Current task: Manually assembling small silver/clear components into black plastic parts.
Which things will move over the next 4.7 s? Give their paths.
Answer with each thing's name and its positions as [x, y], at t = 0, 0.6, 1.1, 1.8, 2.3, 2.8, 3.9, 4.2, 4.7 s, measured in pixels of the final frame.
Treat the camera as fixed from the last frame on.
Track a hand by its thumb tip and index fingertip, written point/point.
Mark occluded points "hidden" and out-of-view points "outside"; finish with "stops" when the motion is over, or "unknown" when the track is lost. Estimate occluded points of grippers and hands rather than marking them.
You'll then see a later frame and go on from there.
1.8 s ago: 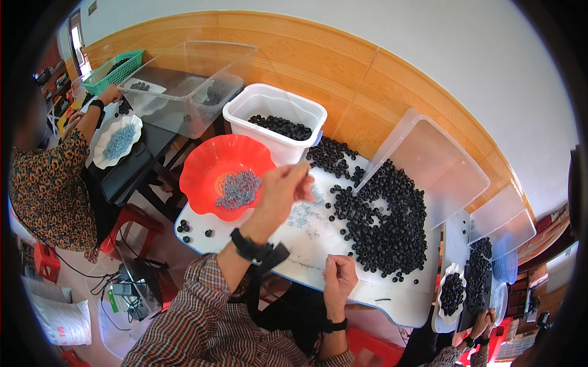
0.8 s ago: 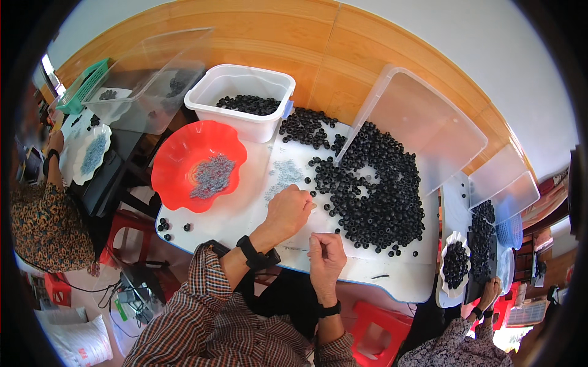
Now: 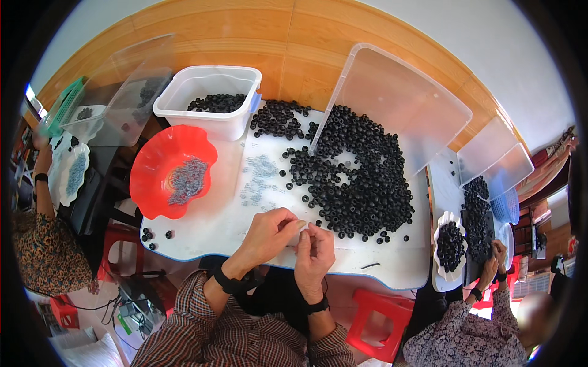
round black plastic part: hidden hidden [307, 222] [307, 222] [307, 222] [307, 223] [287, 227] [281, 230] [278, 233]
small silver component: hidden hidden hidden hidden [315, 232] [316, 230] [309, 231] [295, 232] [281, 235]
left hand: [301, 225]/[296, 225] [292, 232]/[293, 232] [291, 230]/[293, 229] [296, 230]/[299, 236] [291, 225]/[290, 221] [306, 228]/[306, 217] [278, 228]/[291, 218] [274, 229]/[286, 220] [271, 232]/[281, 226]
right hand: [303, 236]/[307, 228] [328, 231]/[342, 217] [320, 230]/[327, 216] [300, 240]/[304, 233] [318, 237]/[318, 233] [324, 235]/[324, 230] [312, 237]/[314, 231] [297, 239]/[300, 233] [283, 240]/[286, 233]

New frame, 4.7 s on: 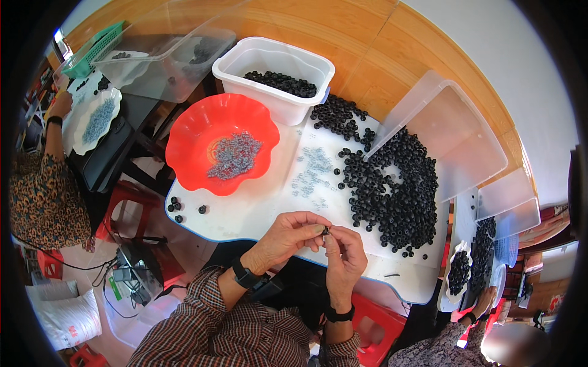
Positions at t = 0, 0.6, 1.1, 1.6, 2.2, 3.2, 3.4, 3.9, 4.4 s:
round black plastic part: [325, 230] [316, 237] [316, 234] [312, 229] [299, 213] stops
small silver component: [327, 232] hidden hidden [313, 229] hidden hidden hidden hidden hidden
left hand: [318, 227]/[327, 223] [312, 236]/[321, 235] [311, 231]/[320, 229] [307, 225]/[318, 223] [293, 210]/[304, 207] stops
right hand: [328, 237]/[333, 232] [319, 242]/[322, 239] [318, 238]/[321, 236] [322, 234]/[324, 232] [325, 216]/[325, 207] [322, 217]/[324, 213] [329, 220]/[333, 214] [361, 221]/[363, 214] [356, 205]/[360, 195]

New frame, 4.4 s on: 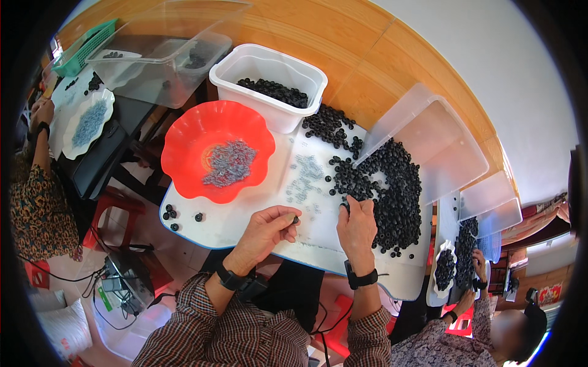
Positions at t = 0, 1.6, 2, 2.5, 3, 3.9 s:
round black plastic part: [296, 219] [310, 230] [313, 231] stops
round black plastic part: [345, 202] [319, 229] [319, 230] [318, 232] stops
left hand: [290, 216]/[299, 213] [303, 225]/[312, 223] [305, 227]/[315, 225] stops
right hand: [346, 209]/[350, 200] [322, 231]/[326, 223] [321, 234]/[326, 223] [322, 236]/[328, 226] stops

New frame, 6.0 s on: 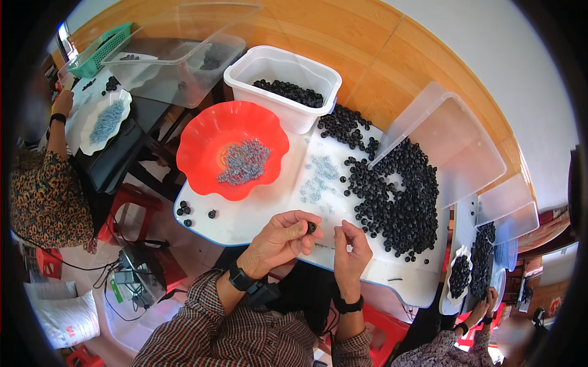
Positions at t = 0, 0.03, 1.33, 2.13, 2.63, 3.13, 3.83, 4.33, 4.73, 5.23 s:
small silver component: hidden hidden hidden hidden hidden hidden hidden [362, 232] [351, 229] [346, 228]
left hand: [299, 222]/[315, 218] [298, 221]/[315, 217] [325, 143]/[327, 144] [328, 214]/[329, 215] [333, 220]/[336, 222] [338, 220]/[340, 223] [355, 219]/[357, 211] [348, 223]/[351, 214] [332, 215]/[341, 213] [336, 219]/[343, 218]
right hand: [339, 231]/[343, 224] [339, 229]/[344, 223] [338, 226]/[342, 220] [339, 229]/[343, 221] [337, 231]/[341, 226] [340, 230]/[344, 227] [370, 236]/[369, 231] [367, 234]/[366, 231] [352, 233]/[356, 230] [348, 233]/[352, 229]

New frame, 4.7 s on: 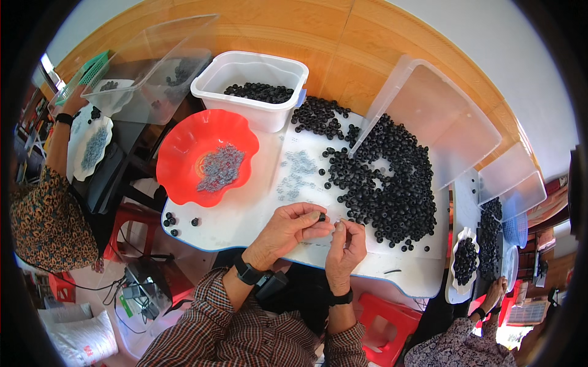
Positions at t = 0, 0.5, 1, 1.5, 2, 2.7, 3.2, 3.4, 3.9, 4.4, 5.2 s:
round black plastic part: [322, 217] [325, 218] [324, 223] [313, 235] [304, 221] [306, 221] stops
round black plastic part: hidden hidden hidden hidden hidden hidden hidden [357, 215] [345, 220] [334, 223] [320, 225]
small silver component: [337, 223] [330, 223] [326, 223] [315, 222] [305, 222] hidden hidden hidden hidden hidden hidden
left hand: [313, 211]/[324, 208] [318, 214]/[326, 212] [318, 218]/[323, 216] [308, 235]/[315, 233] [297, 217]/[307, 215] stops
right hand: [339, 227]/[342, 224] [333, 228]/[336, 223] [327, 228]/[330, 223] [312, 239]/[318, 237] [343, 229]/[345, 227] [361, 221]/[363, 218] [361, 224]/[361, 214] [360, 221]/[362, 213] [349, 224]/[349, 219] [339, 229]/[339, 222] [321, 231]/[322, 225]

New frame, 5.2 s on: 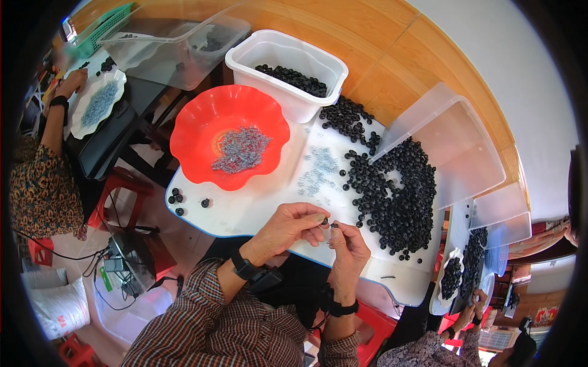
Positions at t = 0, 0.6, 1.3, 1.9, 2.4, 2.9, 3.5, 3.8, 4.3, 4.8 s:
round black plastic part: [324, 221] [325, 221] [325, 221] [325, 222] [324, 220] [323, 220] [325, 223] [325, 225] [320, 222] [313, 216]
left hand: [319, 215]/[327, 215] [318, 214]/[328, 214] [319, 215]/[327, 215] [319, 216]/[328, 215] [319, 213]/[328, 214] [318, 213]/[328, 214] [320, 217]/[328, 217] [324, 220]/[331, 217] [318, 216]/[326, 216] [310, 208]/[320, 211]

